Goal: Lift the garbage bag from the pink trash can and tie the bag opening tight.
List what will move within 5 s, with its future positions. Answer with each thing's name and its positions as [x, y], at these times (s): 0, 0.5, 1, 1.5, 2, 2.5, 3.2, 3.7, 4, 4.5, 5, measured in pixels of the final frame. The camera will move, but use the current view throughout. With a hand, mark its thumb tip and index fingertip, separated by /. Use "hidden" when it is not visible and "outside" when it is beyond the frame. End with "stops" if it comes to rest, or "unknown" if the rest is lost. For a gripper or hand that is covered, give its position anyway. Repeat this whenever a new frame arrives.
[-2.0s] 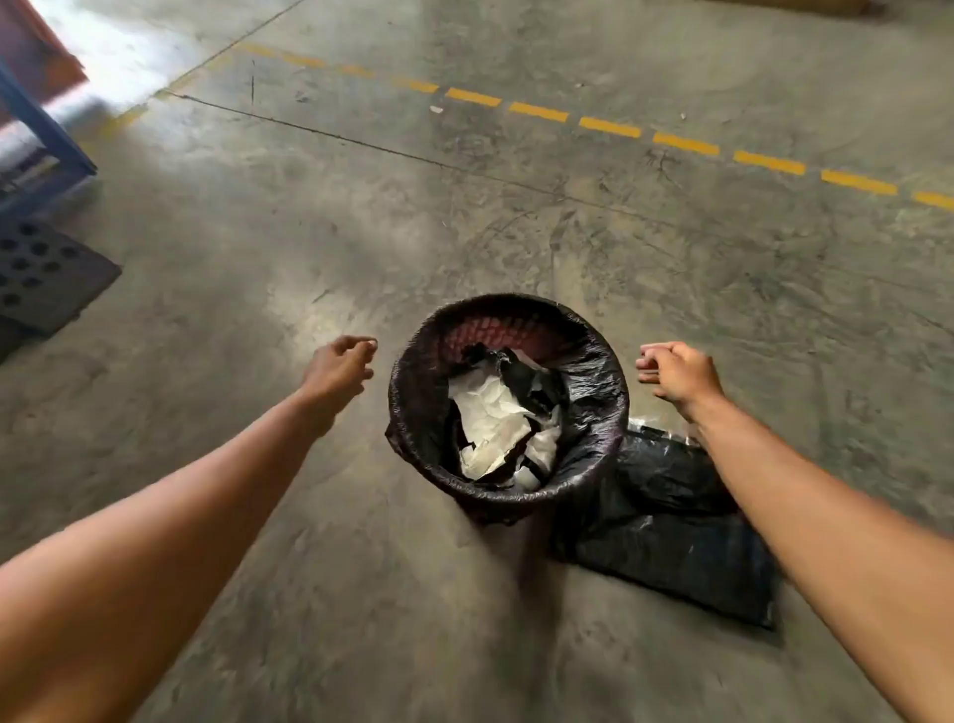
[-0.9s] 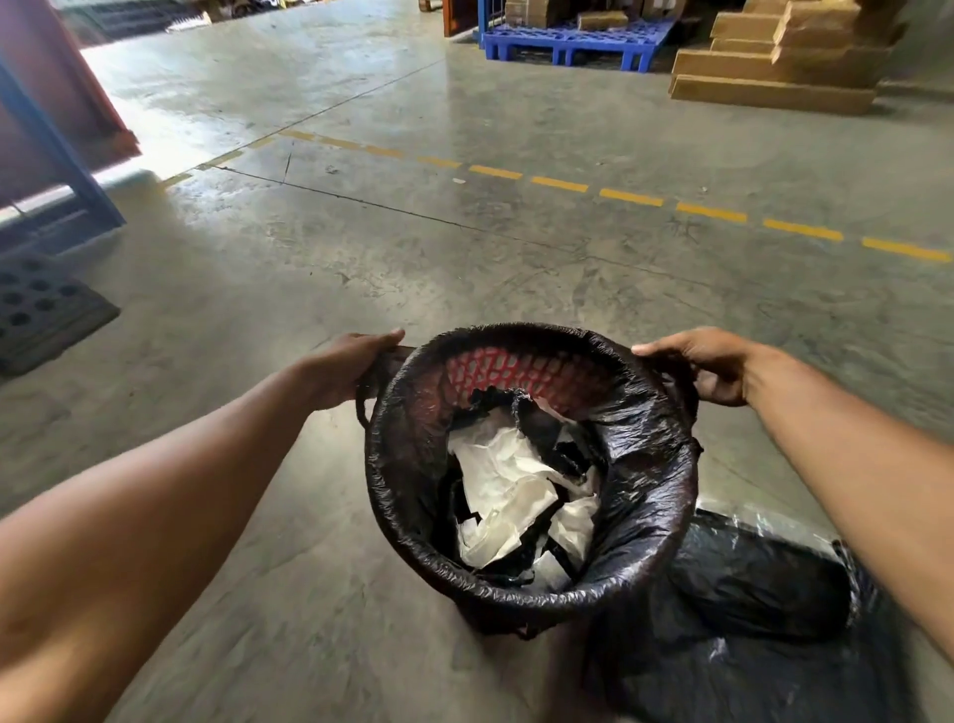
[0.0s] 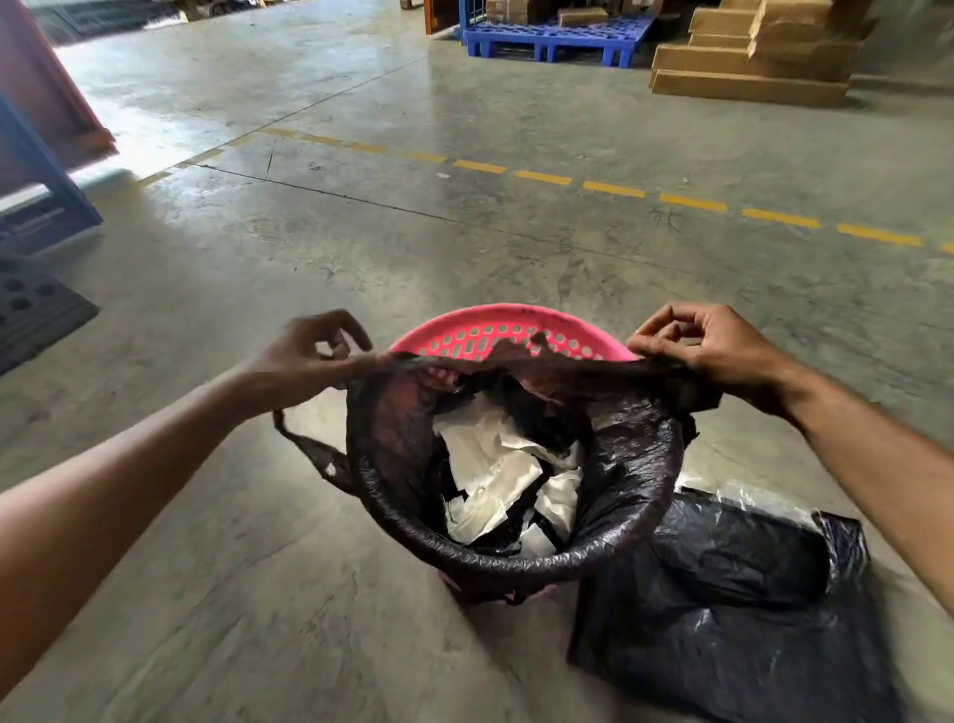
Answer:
black garbage bag filled with paper: [514, 459] [519, 482] [511, 495] [508, 457] [525, 457] [520, 461] [509, 460] stops
left hand: [388, 356]/[369, 354] [337, 479]/[351, 463] [285, 500]/[289, 499] [247, 328]/[263, 350] [380, 238]/[387, 221] [604, 329]/[569, 357] [511, 258]/[531, 319] [529, 271]/[519, 326] [531, 349]/[528, 345] [494, 378]/[505, 382] [447, 463]/[448, 457]
right hand: [629, 347]/[637, 346] [679, 474]/[663, 467] [711, 588]/[673, 551] [764, 361]/[743, 370] [748, 241]/[745, 266] [509, 271]/[524, 267] [594, 290]/[597, 292] [525, 391]/[538, 398] [562, 296]/[510, 242] [579, 319]/[567, 325] [620, 400]/[585, 366]

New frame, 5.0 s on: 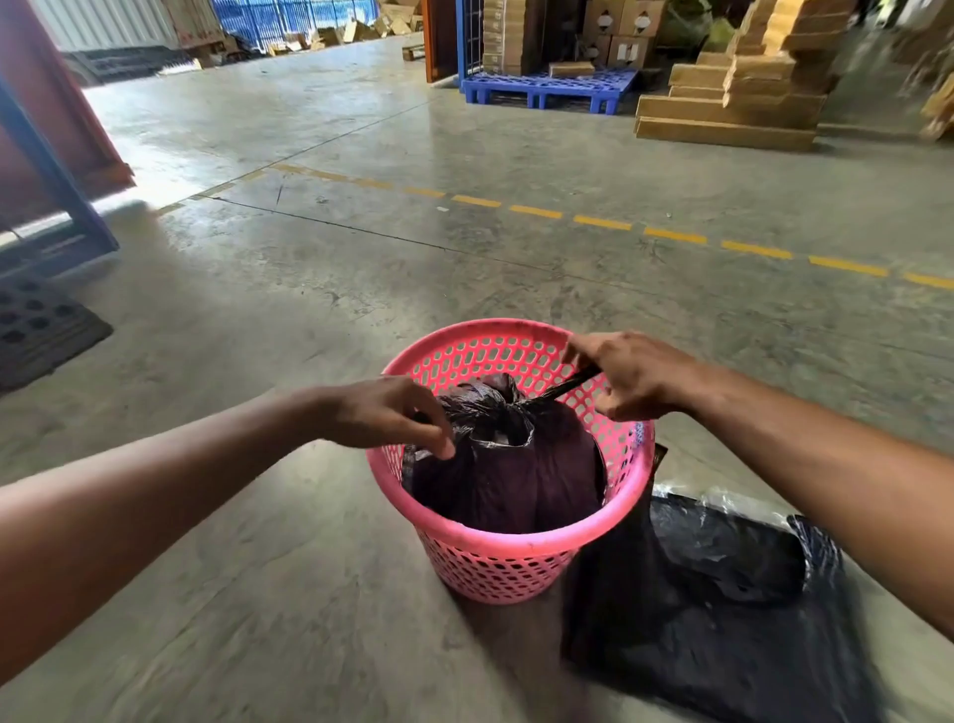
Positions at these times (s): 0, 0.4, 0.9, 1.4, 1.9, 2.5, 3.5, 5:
black garbage bag filled with paper: [507, 459] [506, 465] [504, 464] [506, 470] [511, 470] [510, 471] [480, 473] [502, 470]
left hand: [451, 447]/[451, 447] [492, 405]/[475, 410] [441, 428]/[426, 434] [504, 380]/[507, 402] [516, 390]/[541, 392] [514, 367]/[536, 392] [533, 405]/[523, 412] [492, 404]/[478, 386]
right hand: [604, 399]/[573, 370] [538, 393]/[537, 385] [550, 411]/[556, 412] [552, 419]/[544, 418] [546, 368]/[544, 358] [544, 401]/[535, 384] [503, 423]/[482, 382] [540, 408]/[545, 391]

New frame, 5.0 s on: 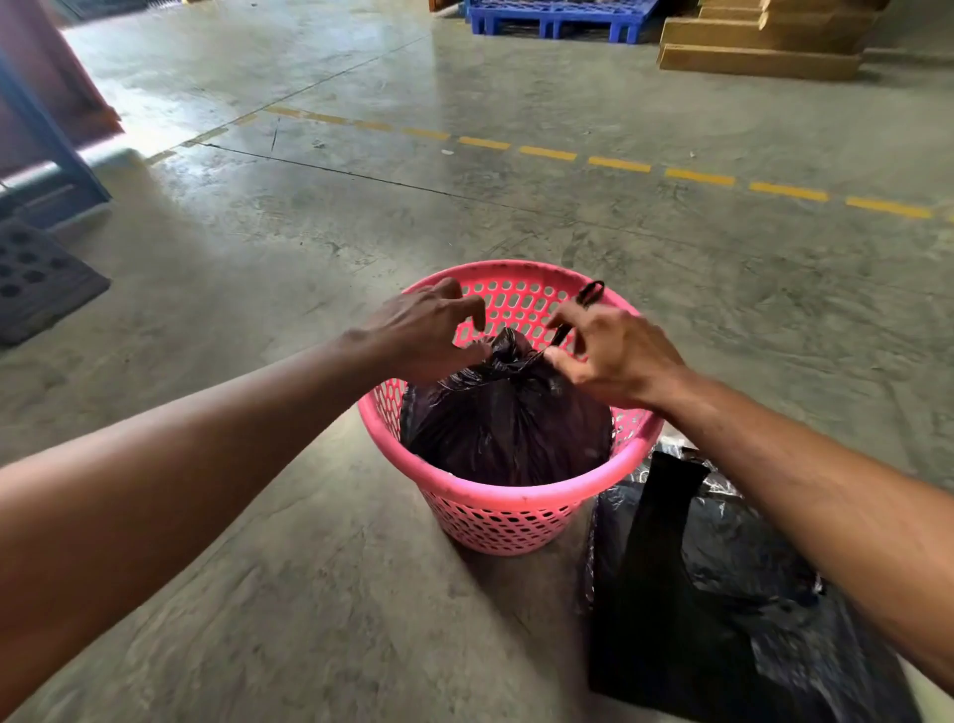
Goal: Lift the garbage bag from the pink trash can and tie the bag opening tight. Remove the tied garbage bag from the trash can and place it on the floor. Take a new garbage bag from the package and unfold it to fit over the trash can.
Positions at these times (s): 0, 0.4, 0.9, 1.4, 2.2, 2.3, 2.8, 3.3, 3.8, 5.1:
black garbage bag filled with paper: [507, 417] [511, 425] [496, 326] [329, 121] [315, 413] [317, 427] stops
new empty black garbage bag: [730, 611] [730, 611] [730, 611] [730, 611] [730, 611] [730, 611] [730, 611] [751, 620] [801, 606] [713, 162]
pink perforated trash can: [508, 408] [508, 411] [498, 427] [500, 411] stops
left hand: [497, 350]/[483, 332] [506, 397]/[506, 376] [469, 203]/[450, 211] outside [329, 321]/[271, 315] [333, 287]/[291, 277] [794, 349]/[775, 345] [646, 577]/[583, 544] [676, 518]/[658, 517] outside
right hand: [550, 353]/[555, 336] [632, 324]/[630, 321] [621, 313]/[614, 324] [633, 327]/[617, 311] [634, 324]/[617, 309] [629, 321]/[613, 310] [830, 398]/[819, 397] [868, 656]/[906, 649] [943, 623]/outside outside

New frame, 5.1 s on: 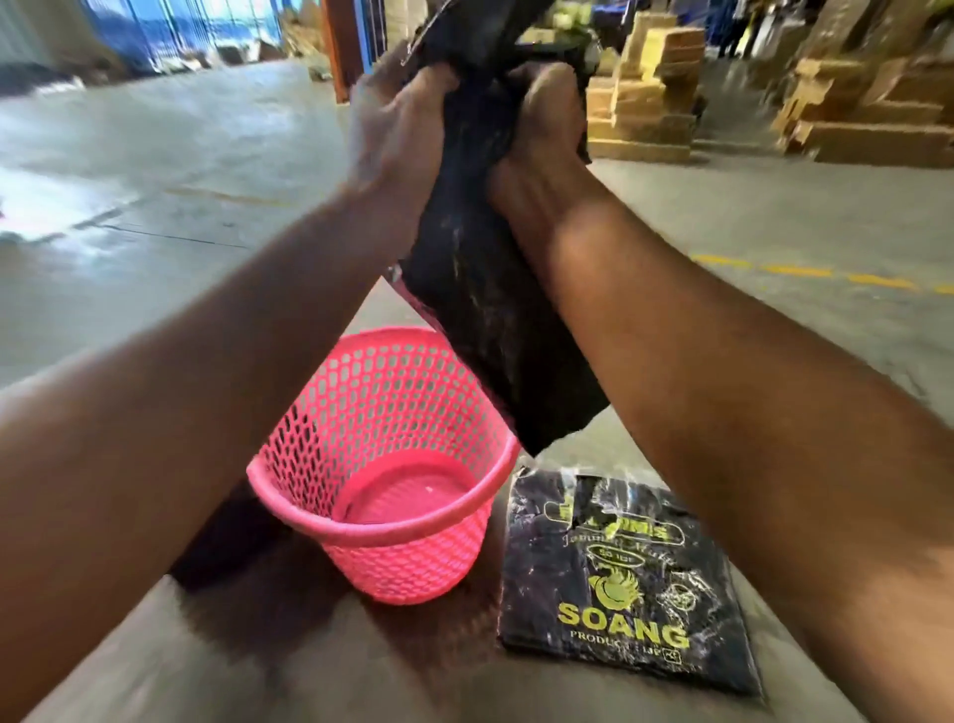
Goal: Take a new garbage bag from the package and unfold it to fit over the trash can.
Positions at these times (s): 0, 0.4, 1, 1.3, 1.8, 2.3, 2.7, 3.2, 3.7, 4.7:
new empty black garbage bag: [492, 261] [324, 331] [381, 420] [360, 422] [319, 510] [338, 518] [347, 514] [344, 503] [386, 482] [411, 447]
left hand: [452, 93]/[466, 81] [305, 214]/[316, 207] [307, 366]/[307, 347] [241, 347]/[249, 332] [174, 598]/[181, 586] [35, 515]/[61, 497] [260, 536]/[268, 506] [234, 507]/[254, 433] [210, 551]/[235, 443] [291, 369]/[274, 388]
right hand: [500, 72]/[494, 93] [359, 202]/[360, 201] [472, 364]/[460, 332] [472, 351]/[460, 329] [510, 567]/[503, 555] [548, 479]/[546, 479] [467, 550]/[458, 525] [469, 541]/[449, 518] [545, 523]/[542, 418] [477, 352]/[510, 363]

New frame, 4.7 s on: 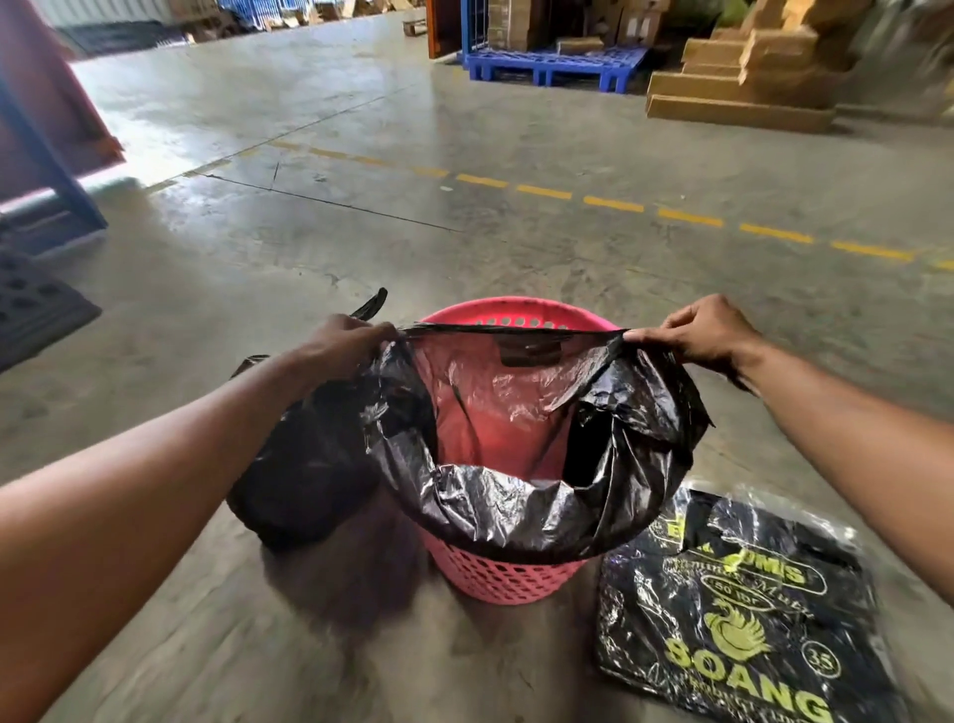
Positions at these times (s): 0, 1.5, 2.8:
left hand: [401, 336]/[383, 356] [427, 333]/[433, 345] [412, 412]/[404, 386]
right hand: [619, 339]/[653, 356] [628, 362]/[627, 364] [641, 409]/[635, 414]

